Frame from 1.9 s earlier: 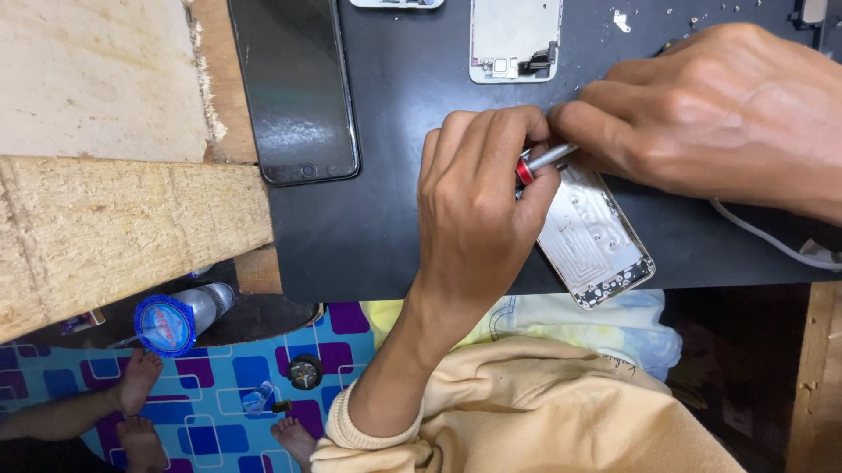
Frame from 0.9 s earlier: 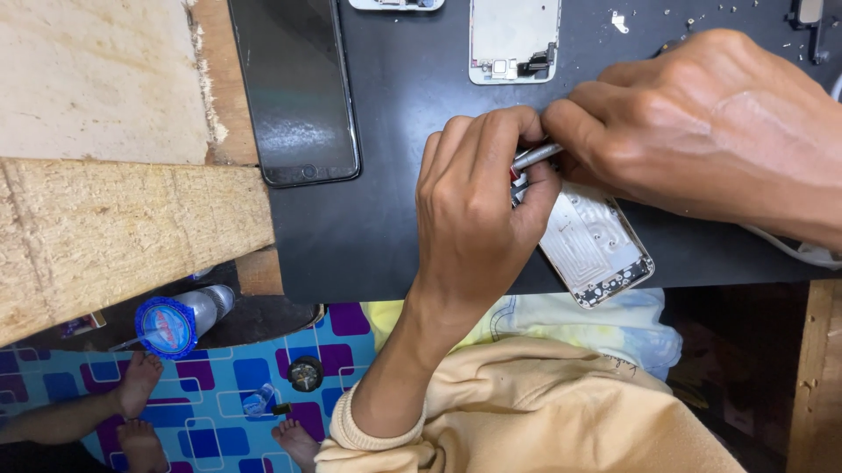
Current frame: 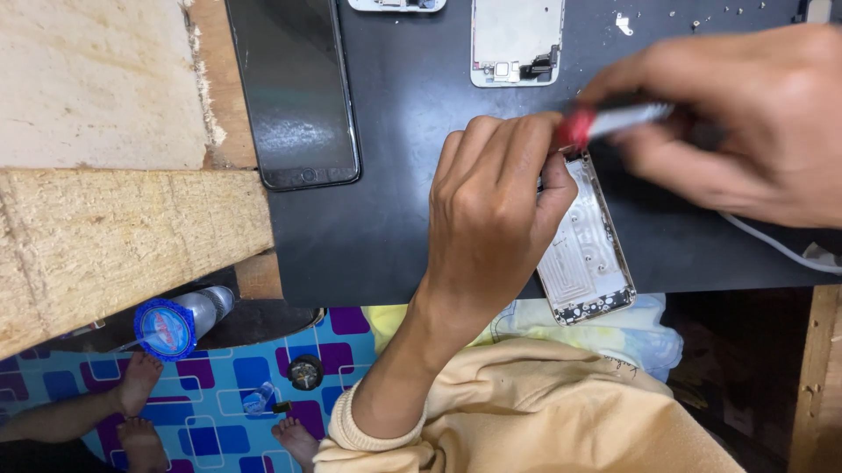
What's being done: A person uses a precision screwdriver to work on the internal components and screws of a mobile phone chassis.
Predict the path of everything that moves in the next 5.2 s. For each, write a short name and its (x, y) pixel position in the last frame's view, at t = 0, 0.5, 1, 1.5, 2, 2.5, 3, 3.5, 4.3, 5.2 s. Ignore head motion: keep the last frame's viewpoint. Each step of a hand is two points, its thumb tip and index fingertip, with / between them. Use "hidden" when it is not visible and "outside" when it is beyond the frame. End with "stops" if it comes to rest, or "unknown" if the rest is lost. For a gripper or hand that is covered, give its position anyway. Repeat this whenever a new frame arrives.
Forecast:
silver precision screwdriver with red cap: (645, 116) (765, 105) (731, 104) (722, 133) (726, 126) (722, 130) (724, 119) (695, 108) (565, 166) (579, 157)
open silver phone chassis: (576, 238) (582, 231) (584, 226) (583, 226) (590, 228) (589, 229) (601, 228) (601, 238) (593, 239) (590, 239)
left hand: (547, 156)/(564, 123) (555, 157)/(568, 123) (559, 156)/(568, 135) (560, 159)/(567, 135) (564, 153)/(568, 140) (561, 161)/(570, 139) (561, 155)/(569, 137) (559, 158)/(569, 151) (547, 181)/(551, 140) (535, 186)/(542, 153)
right hand: (633, 134)/(598, 97) (666, 132)/(695, 112) (634, 128)/(700, 108) (620, 163)/(677, 134) (618, 157)/(675, 157) (613, 160)/(670, 149) (623, 143)/(704, 113) (660, 115)/(660, 91) (637, 138)/(635, 141) (634, 161)/(646, 143)

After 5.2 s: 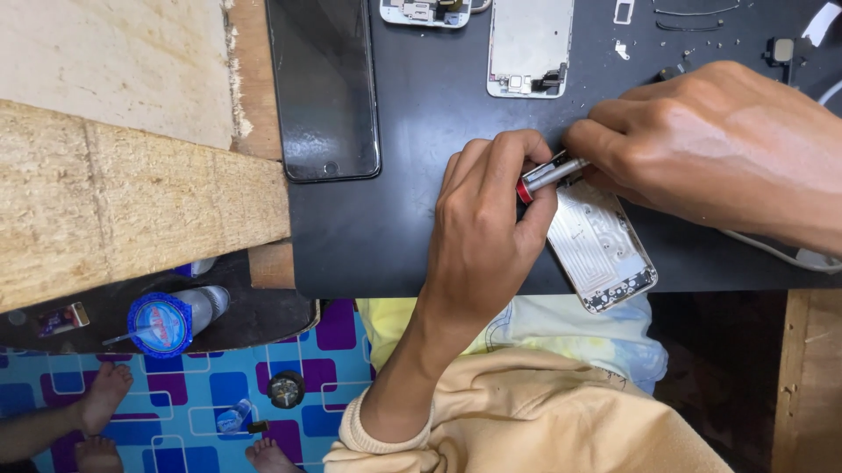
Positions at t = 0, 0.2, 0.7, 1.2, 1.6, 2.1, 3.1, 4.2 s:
silver precision screwdriver with red cap: (568, 168) (558, 171) (554, 169) (576, 155) (608, 151) (616, 154) (671, 131) (723, 133)
open silver phone chassis: (588, 234) (587, 235) (586, 234) (581, 236) (568, 238) (570, 239) (574, 235) (583, 229)
left hand: (537, 188)/(546, 155) (539, 187)/(546, 151) (547, 184)/(546, 159) (645, 302)/(541, 213) (663, 330)/(584, 188) (657, 279)/(592, 162) (653, 273)/(583, 173) (655, 265)/(600, 166)
right hand: (616, 172)/(628, 156) (611, 155)/(616, 153) (609, 148)/(601, 139) (611, 168)/(628, 142) (616, 178)/(628, 151) (624, 185)/(627, 161) (643, 158)/(635, 135) (668, 159)/(709, 124)

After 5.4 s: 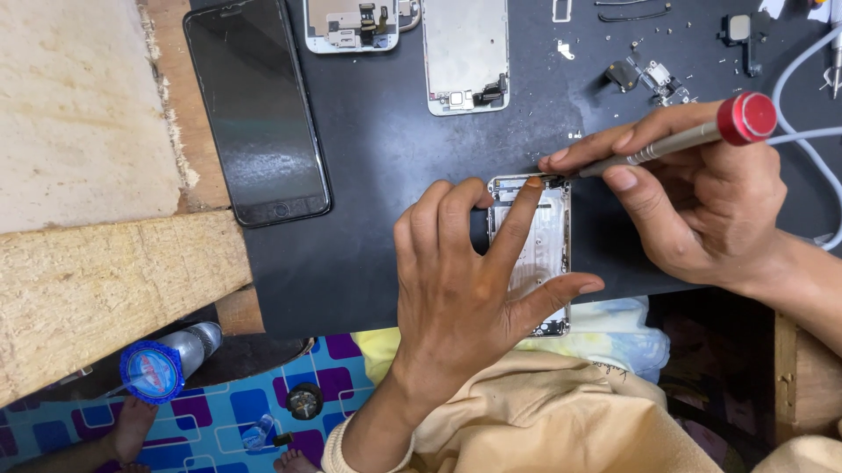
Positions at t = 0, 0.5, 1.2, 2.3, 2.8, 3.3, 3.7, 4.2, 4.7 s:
silver precision screwdriver with red cap: (664, 147) (662, 156) (659, 158) (660, 158) (663, 163) (647, 190) (645, 193) (645, 190) (651, 186)
right hand: (609, 179)/(633, 148) (610, 177)/(643, 145) (607, 178)/(641, 149) (605, 180)/(640, 151) (605, 183)/(649, 153) (589, 210)/(609, 195) (590, 210)/(611, 198) (588, 206)/(614, 195) (594, 199)/(624, 188)

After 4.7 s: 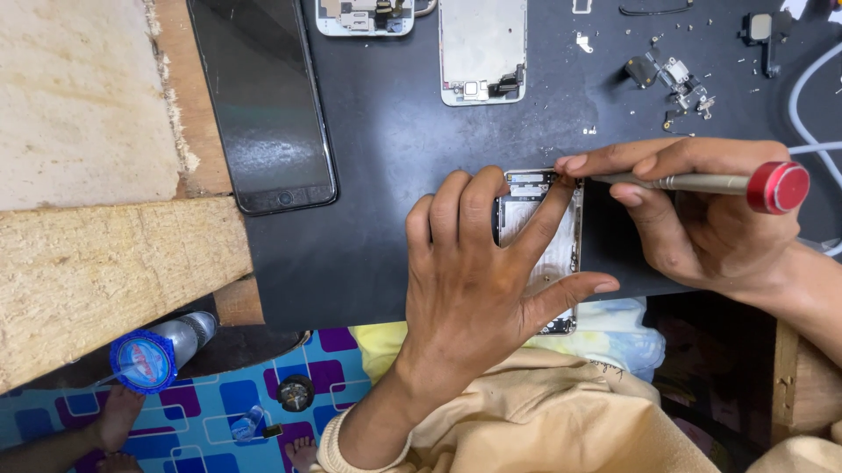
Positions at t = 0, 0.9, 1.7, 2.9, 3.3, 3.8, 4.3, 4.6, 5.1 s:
silver precision screwdriver with red cap: (678, 183) (677, 183) (683, 171) (675, 173) (680, 171) (687, 173) (679, 172) (697, 173) (685, 172)
left hand: (613, 284)/(567, 173) (611, 279)/(562, 170) (609, 278)/(557, 172) (607, 277)/(558, 172) stops
right hand: (614, 194)/(649, 183) (617, 192)/(647, 178) (615, 185)/(643, 175) (610, 184)/(641, 169) (614, 184)/(646, 170) (618, 185)/(648, 168) (611, 181)/(646, 173) (626, 183)/(671, 165) (617, 179)/(654, 168)

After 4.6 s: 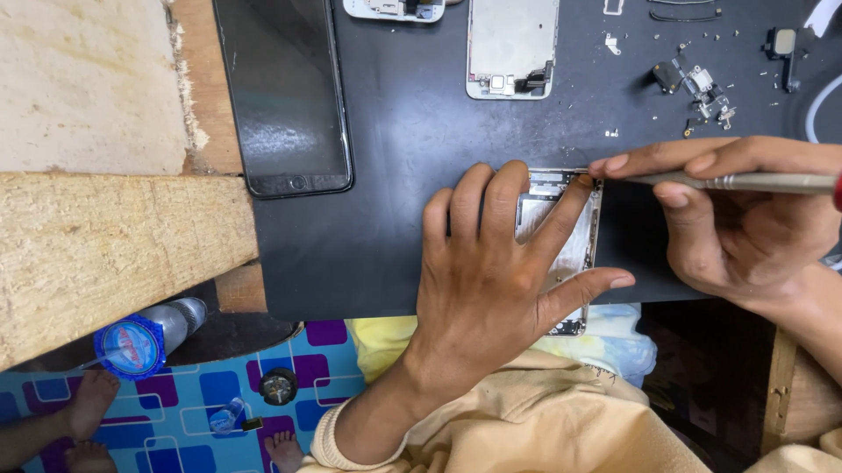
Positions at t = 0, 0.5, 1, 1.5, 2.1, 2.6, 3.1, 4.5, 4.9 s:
silver precision screwdriver with red cap: (730, 181) (719, 179) (718, 174) (708, 175) (718, 172) (726, 170) (724, 174) (789, 155) (638, 166)
left hand: (631, 274)/(580, 167) (632, 275)/(584, 166) (634, 276)/(585, 170) (632, 272)/(582, 168) (632, 273)/(582, 170) (633, 271)/(583, 169) (632, 273)/(582, 170) (641, 294)/(582, 178) (638, 297)/(583, 182)
right hand: (654, 187)/(705, 171) (647, 183)/(688, 173) (646, 179)/(689, 172) (636, 184)/(678, 174) (645, 177)/(687, 173) (656, 172)/(699, 169) (655, 177)/(694, 172) (739, 167)/(764, 131) (626, 194)/(621, 174)

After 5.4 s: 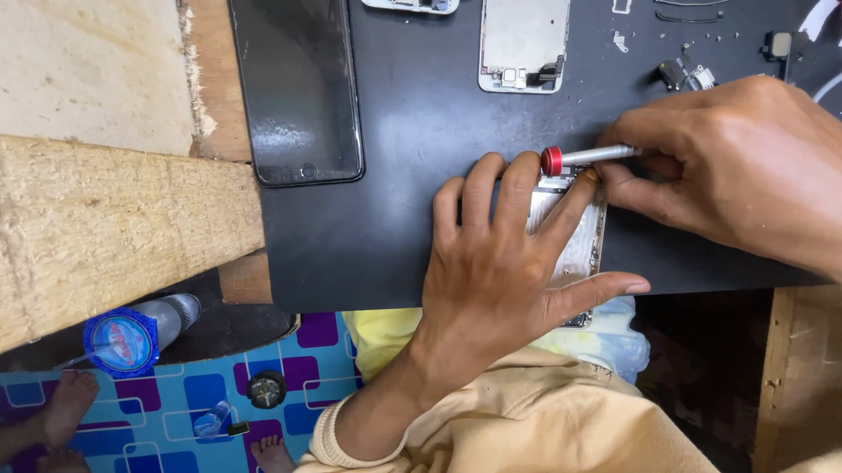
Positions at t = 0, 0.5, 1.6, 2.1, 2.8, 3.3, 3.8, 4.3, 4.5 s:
silver precision screwdriver with red cap: (616, 152) (626, 152) (720, 144) (695, 188) (717, 179) (731, 176) (730, 175) (714, 174) (712, 172)
left hand: (644, 281)/(588, 167) (644, 277)/(582, 170) (645, 268)/(593, 166) (643, 265)/(591, 161) stops
right hand: (623, 178)/(619, 160) (620, 176)/(612, 156) (665, 168)/(713, 128) (638, 192)/(663, 177) (652, 185)/(695, 173) (664, 185)/(723, 158) (660, 186)/(722, 155) (647, 185)/(688, 163) (643, 185)/(682, 173)

